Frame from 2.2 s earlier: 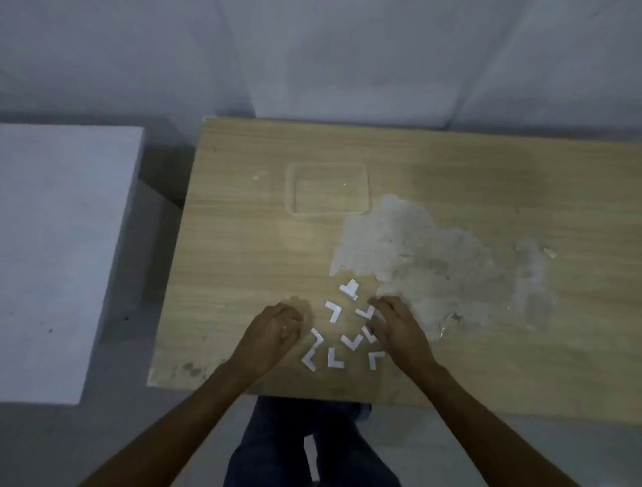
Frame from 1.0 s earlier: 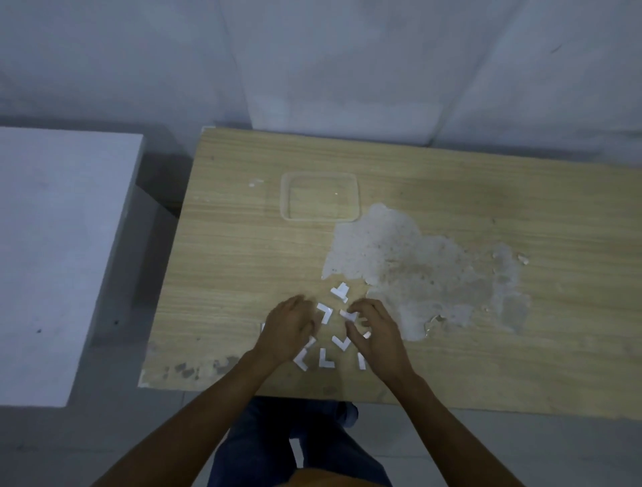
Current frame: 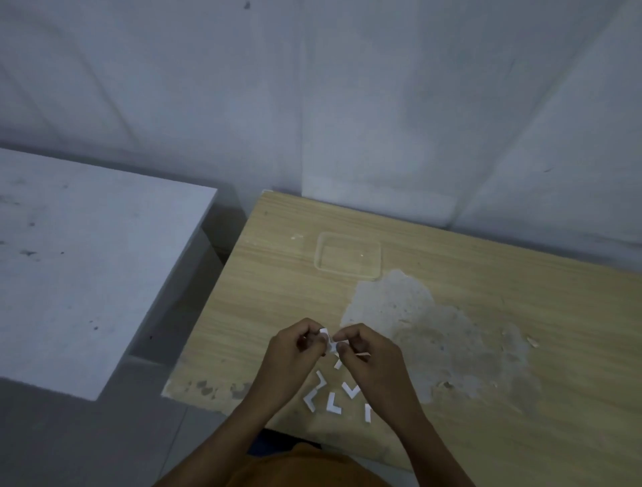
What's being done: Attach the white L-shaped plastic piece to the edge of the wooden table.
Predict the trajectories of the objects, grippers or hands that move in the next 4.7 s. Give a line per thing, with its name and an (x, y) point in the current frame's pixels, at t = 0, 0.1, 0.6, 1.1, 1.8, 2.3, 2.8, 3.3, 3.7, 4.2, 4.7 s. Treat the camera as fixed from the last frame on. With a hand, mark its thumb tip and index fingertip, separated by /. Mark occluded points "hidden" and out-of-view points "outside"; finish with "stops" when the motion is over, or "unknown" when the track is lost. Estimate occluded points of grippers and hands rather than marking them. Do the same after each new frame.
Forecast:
white L-shaped corner guard: (329, 339) (329, 334) (326, 318) (326, 316) (331, 324) (333, 326) (332, 325) (330, 331) (324, 347) (323, 347) (336, 332)
white backing paper strip: hidden hidden hidden hidden hidden hidden hidden (343, 325) (351, 350) (352, 373) (352, 373)
left hand: (324, 334)/(328, 345) (327, 333)/(331, 339) (322, 323)/(327, 318) (328, 322)/(330, 316) (327, 333)/(326, 320) (330, 334)/(331, 322) (325, 334)/(325, 319) (324, 337)/(326, 324) (319, 345)/(323, 339) (316, 348)/(321, 343) (335, 347)/(338, 311)
right hand: (340, 343)/(333, 342) (342, 335)/(335, 335) (330, 315)/(327, 307) (329, 316)/(328, 315) (339, 320)/(334, 320) (343, 320)/(334, 315) (340, 327)/(337, 331) (355, 325)/(355, 333) (357, 350)/(353, 345) (355, 347)/(346, 341) (346, 339)/(341, 336)

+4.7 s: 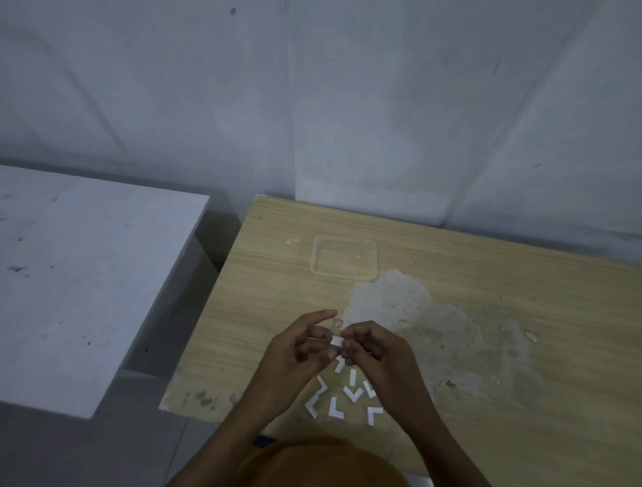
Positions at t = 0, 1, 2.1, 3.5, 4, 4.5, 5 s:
white L-shaped corner guard: (336, 336) (335, 339) (287, 366) (259, 200) (256, 193) stops
left hand: (335, 351)/(337, 314) (337, 359)/(335, 322) (288, 364)/(297, 372) (253, 210)/(253, 207) (255, 197)/(256, 195) stops
right hand: (347, 343)/(341, 340) (354, 342)/(345, 341) (298, 367)/(287, 360) (263, 195)/(264, 194) stops

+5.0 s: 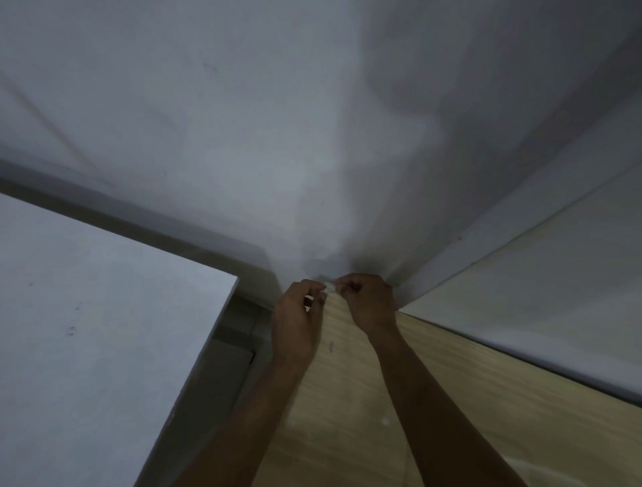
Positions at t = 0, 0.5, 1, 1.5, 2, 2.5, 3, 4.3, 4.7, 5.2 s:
left hand: (321, 294)/(325, 289) (323, 299)/(324, 277) (323, 283)/(330, 285) (323, 282)/(330, 283) (328, 312)/(319, 295) (328, 312)/(317, 293) (330, 314)/(319, 295) (331, 324)/(320, 294) stops
right hand: (343, 285)/(337, 284) (343, 282)/(338, 286) (341, 284)/(339, 287) (341, 282)/(338, 284) (354, 299)/(343, 284) (346, 293)/(327, 272) (342, 296)/(323, 278) (352, 314)/(339, 281) (346, 316)/(334, 280) (347, 303)/(325, 273)

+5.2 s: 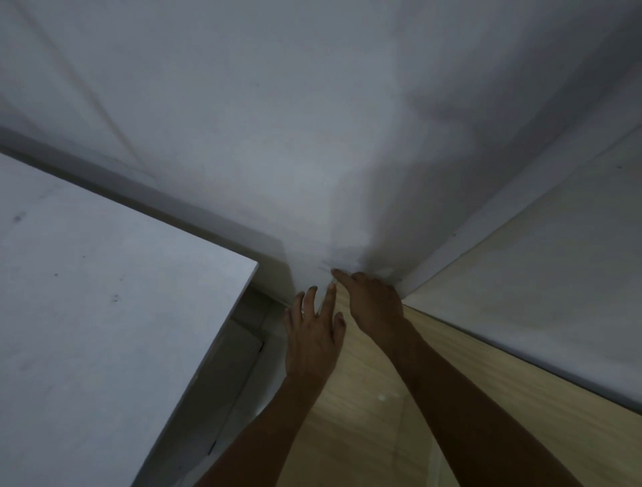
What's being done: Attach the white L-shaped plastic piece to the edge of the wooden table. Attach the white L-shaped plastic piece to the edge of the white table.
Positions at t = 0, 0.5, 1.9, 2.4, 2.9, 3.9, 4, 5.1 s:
left hand: (339, 311)/(328, 284) (337, 313)/(328, 286) (339, 419)/(336, 392) outside outside outside outside unknown
right hand: (354, 292)/(335, 264) (356, 308)/(346, 273) (392, 486)/(380, 440) outside outside outside outside unknown

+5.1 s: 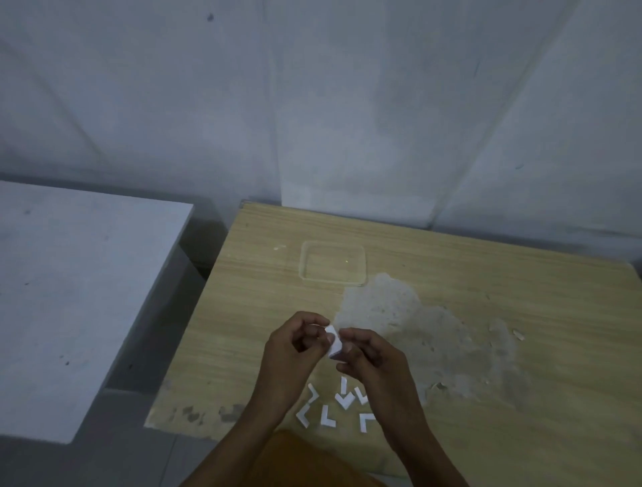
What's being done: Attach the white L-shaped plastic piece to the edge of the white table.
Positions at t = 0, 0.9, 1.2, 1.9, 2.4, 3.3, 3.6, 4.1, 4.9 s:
white L-shaped corner guard: (333, 341) (320, 350) (318, 346) (360, 369) (361, 394) (334, 360) (332, 361) (328, 363) (333, 367)
left hand: (329, 337)/(329, 326) (314, 343)/(314, 348) (312, 340)/(312, 344) (313, 373)/(314, 371) (324, 379)/(330, 368) (333, 368)/(337, 367) (332, 368)/(340, 359) (328, 368)/(336, 363) (329, 374)/(337, 351)
right hand: (345, 344)/(337, 336) (327, 345)/(320, 336) (321, 356)/(318, 336) (365, 371)/(360, 365) (364, 388)/(362, 392) (342, 368)/(336, 363) (342, 363)/(333, 352) (334, 365)/(330, 363) (346, 354)/(339, 365)

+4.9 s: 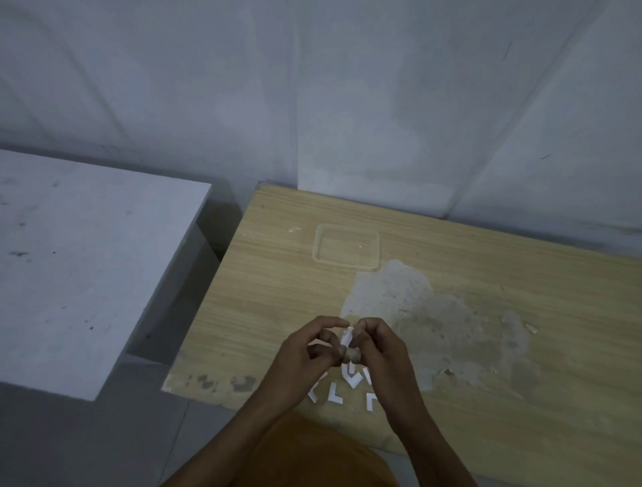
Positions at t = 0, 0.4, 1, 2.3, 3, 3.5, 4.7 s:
white L-shaped corner guard: (345, 341) (323, 356) (290, 372) (146, 398) (158, 392) (163, 387) (166, 381)
left hand: (341, 348)/(350, 326) (319, 354)/(327, 339) (287, 372)/(295, 359) (121, 413)/(129, 394) (149, 406)/(153, 397) (154, 399)/(162, 392) (159, 391)/(158, 393)
right hand: (359, 330)/(352, 340) (372, 340)/(368, 339) (353, 365)/(347, 359) (158, 391)/(157, 385) (176, 388)/(166, 386) (163, 378)/(159, 379) (172, 369)/(161, 366)

